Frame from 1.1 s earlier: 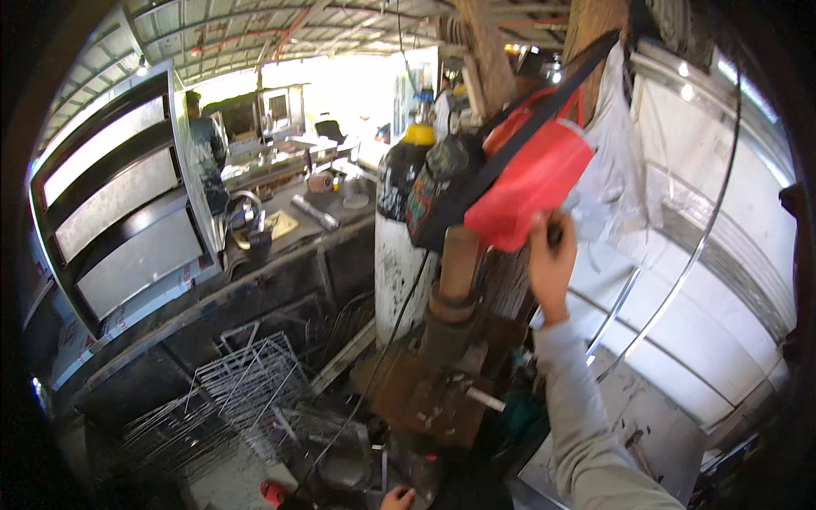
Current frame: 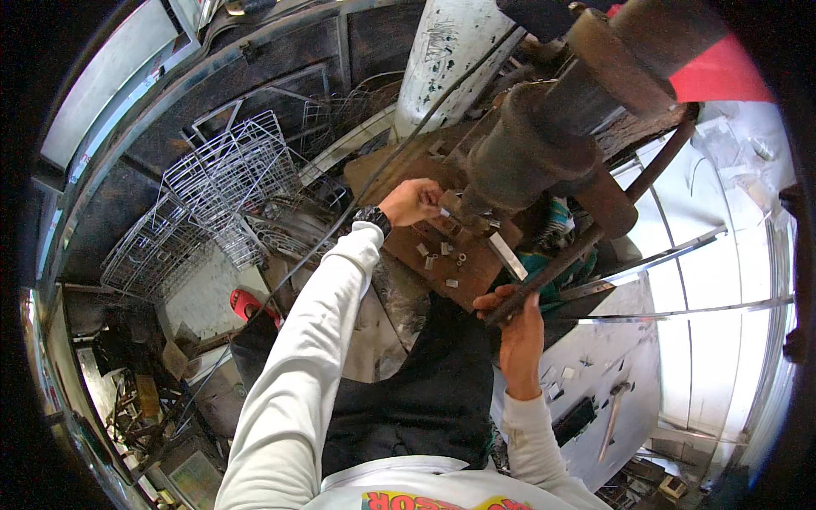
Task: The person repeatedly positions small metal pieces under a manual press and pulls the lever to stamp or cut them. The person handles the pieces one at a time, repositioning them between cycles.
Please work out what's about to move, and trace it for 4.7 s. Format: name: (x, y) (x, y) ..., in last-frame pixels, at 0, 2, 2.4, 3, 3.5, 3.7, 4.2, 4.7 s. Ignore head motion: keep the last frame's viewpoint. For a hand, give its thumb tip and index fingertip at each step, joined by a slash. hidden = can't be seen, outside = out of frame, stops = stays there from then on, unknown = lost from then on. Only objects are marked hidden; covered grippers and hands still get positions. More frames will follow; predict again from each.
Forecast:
rusty press lever: (574, 252) hidden hidden (680, 200) stops
small square metal piece: (444, 212) (454, 225) (460, 226) hidden hidden hidden hidden hidden
left hand: (438, 213)/(441, 193) (443, 231)/(434, 230) (446, 224)/(439, 219) (455, 231)/(464, 224) (452, 237)/(460, 226) (450, 238)/(459, 228) stops

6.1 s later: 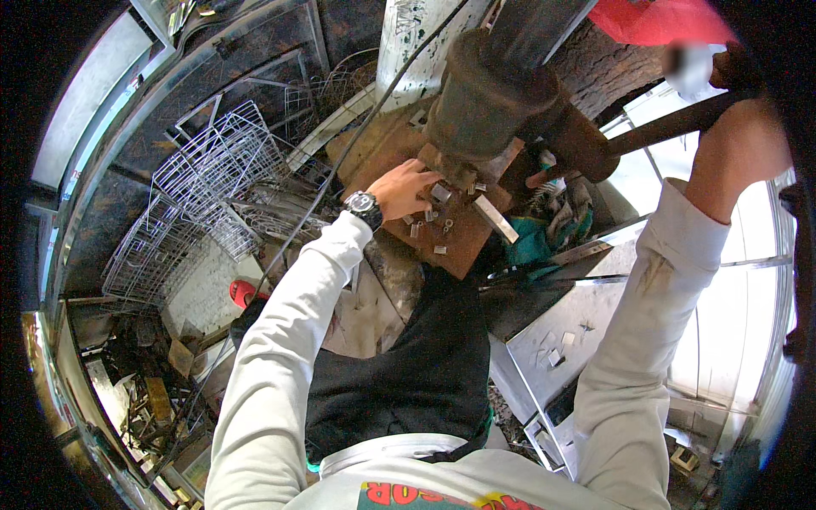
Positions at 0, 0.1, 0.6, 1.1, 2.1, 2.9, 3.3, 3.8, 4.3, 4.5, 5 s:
rusty press lever: (662, 127) (661, 128) (567, 250) (663, 123) (640, 146) (654, 157) (613, 164) (569, 203) (567, 209) (565, 224) (510, 195)
left hand: (429, 204)/(435, 177) (413, 209)/(417, 181) (348, 354)/(347, 341) (336, 347)/(332, 334) (336, 350)/(332, 343) (341, 343)/(338, 335) (397, 271)/(395, 263) (436, 202)/(432, 187) (436, 206)/(432, 191) (438, 217)/(435, 195) (550, 368)/(559, 273)

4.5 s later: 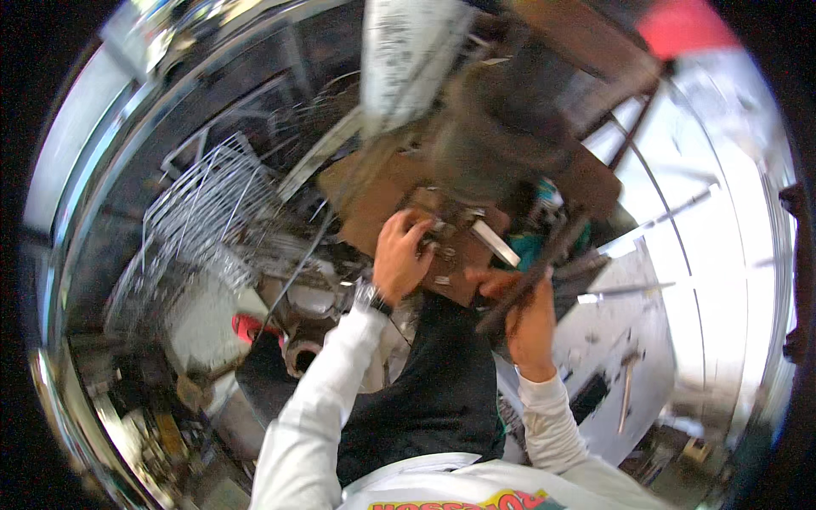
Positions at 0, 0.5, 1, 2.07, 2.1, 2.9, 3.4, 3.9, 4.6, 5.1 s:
rusty press lever: (561, 242) (507, 236) hidden (624, 164) stops
wooden-handled hammer: (626, 388) (626, 388) (633, 375) (439, 275) (438, 272) (438, 258) (443, 254) (433, 267) (439, 263) (447, 247)
left hand: (432, 248)/(427, 226) (559, 415)/(564, 328) (759, 123)/(718, 102) (748, 138)/(737, 127) (749, 136)/(738, 124) (750, 138)/(738, 126) (748, 136)/(735, 120) (748, 141)/(734, 118) (748, 142)/(731, 123) (759, 148)/(736, 128)
right hand: (540, 269)/(495, 275) (595, 347)/(605, 334) (632, 378)/(635, 379) (457, 263)/(474, 253) (456, 263)/(473, 253) (455, 258)/(470, 243) (458, 255)/(470, 239) (454, 260)/(464, 241) (459, 258)/(468, 236) (464, 251)/(474, 231)

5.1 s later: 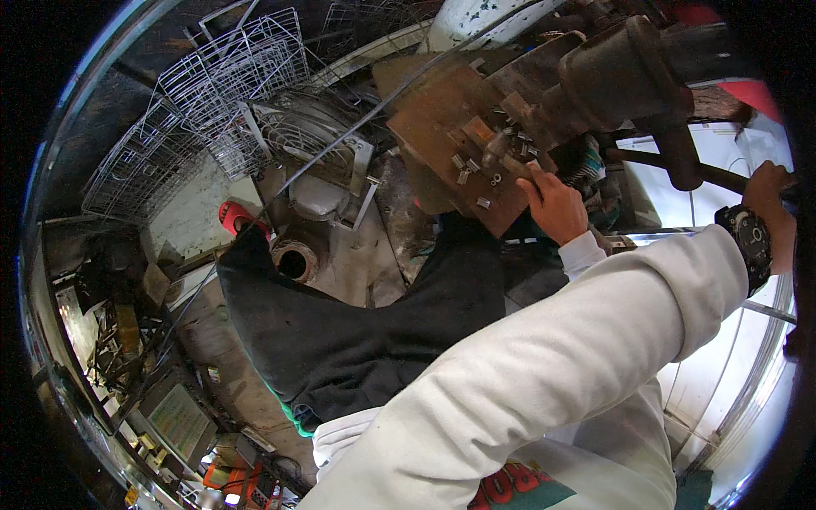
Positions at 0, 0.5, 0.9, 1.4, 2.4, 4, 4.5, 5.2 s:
rusty press lever: (704, 172) (704, 171) (705, 174) (707, 169) (710, 173) (668, 76) (684, 118) (700, 182)
wooden-handled hammer: (519, 170) (519, 173) (530, 162) (522, 169) (555, 156) (617, 362) stops
small square metal piece: hidden hidden hidden hidden hidden (562, 340) (550, 285) (488, 121)
right hand: (521, 185)/(532, 171) (519, 185)/(528, 171) (529, 176)/(538, 162) (524, 181)/(533, 166) (553, 163)/(556, 162) (551, 343)/(565, 336) (586, 303)/(582, 299) (776, 216)/(774, 240)

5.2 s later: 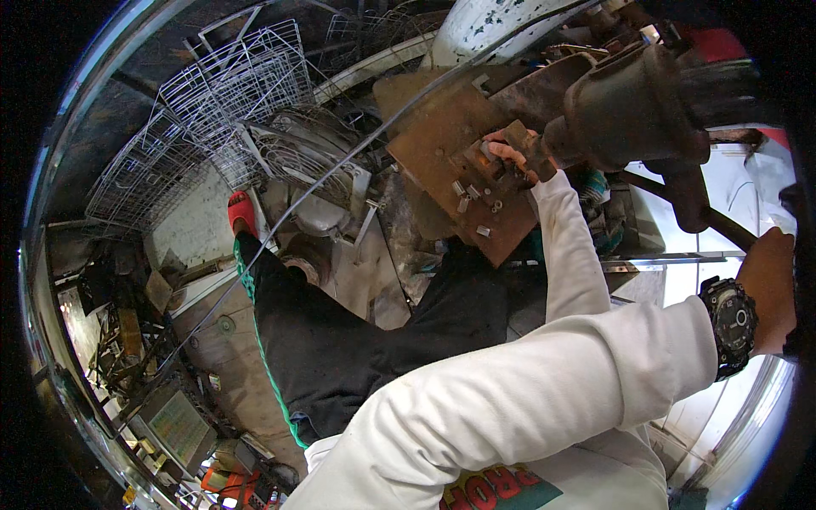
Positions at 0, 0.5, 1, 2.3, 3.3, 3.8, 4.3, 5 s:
rusty press lever: (709, 215) (708, 213) (711, 218) (686, 320) (753, 245) (744, 220) (684, 195) (645, 183)
left hand: (787, 300)/(785, 279) (784, 302)/(782, 281) (782, 306)/(782, 287) (742, 325)/(723, 326) (415, 313)/(411, 299) (385, 305)/(379, 294) (399, 310)/(394, 302) (463, 257)/(462, 246)
right hand: (785, 264)/(780, 287) (786, 269)/(781, 292) (769, 259)/(770, 270) (563, 287)/(569, 280) unknown

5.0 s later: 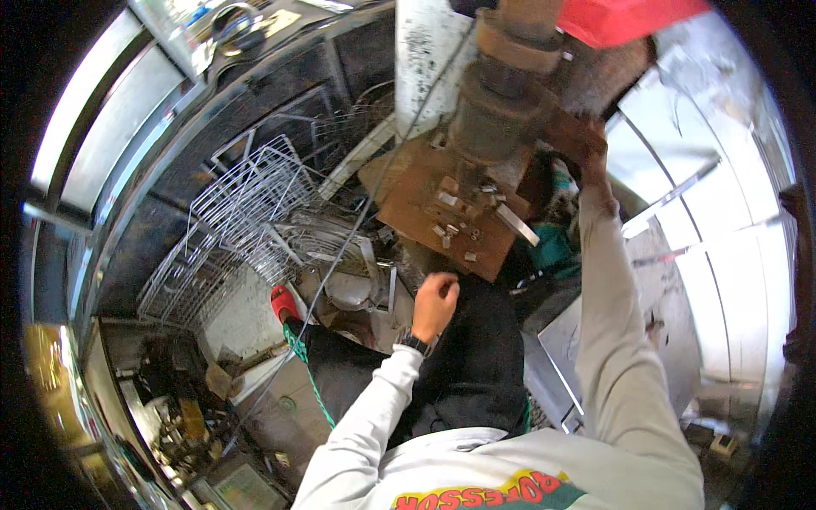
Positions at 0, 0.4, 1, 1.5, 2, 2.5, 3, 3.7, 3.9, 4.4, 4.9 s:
rusty press lever: (599, 159) (559, 200) (631, 138) (614, 118) (611, 118) (611, 118) (613, 119) (620, 126) (621, 124) (608, 120) (621, 124)
small square metal piece: (447, 199) (446, 199) (458, 205) (465, 210) (465, 210) (463, 208) (462, 207) (464, 206) (464, 205) (465, 205) hidden
left hand: (459, 282)/(457, 274) (447, 205)/(447, 187) (451, 200)/(453, 205) (458, 207)/(460, 217) (456, 206)/(458, 218) (459, 209)/(462, 215) (460, 208)/(461, 214) (460, 207)/(463, 214) (460, 206)/(461, 213) (461, 210)/(462, 194) (460, 212)/(469, 205)
right hand: (581, 124)/(585, 112) (533, 257)/(509, 263) (661, 94)/(658, 86) (664, 23)/(640, 42) (661, 20)/(639, 42) (659, 19)/(640, 45) (661, 28)/(641, 34) (670, 41)/(645, 28) (670, 41)/(646, 25) (660, 20)/(644, 49) (666, 41)/(646, 27)

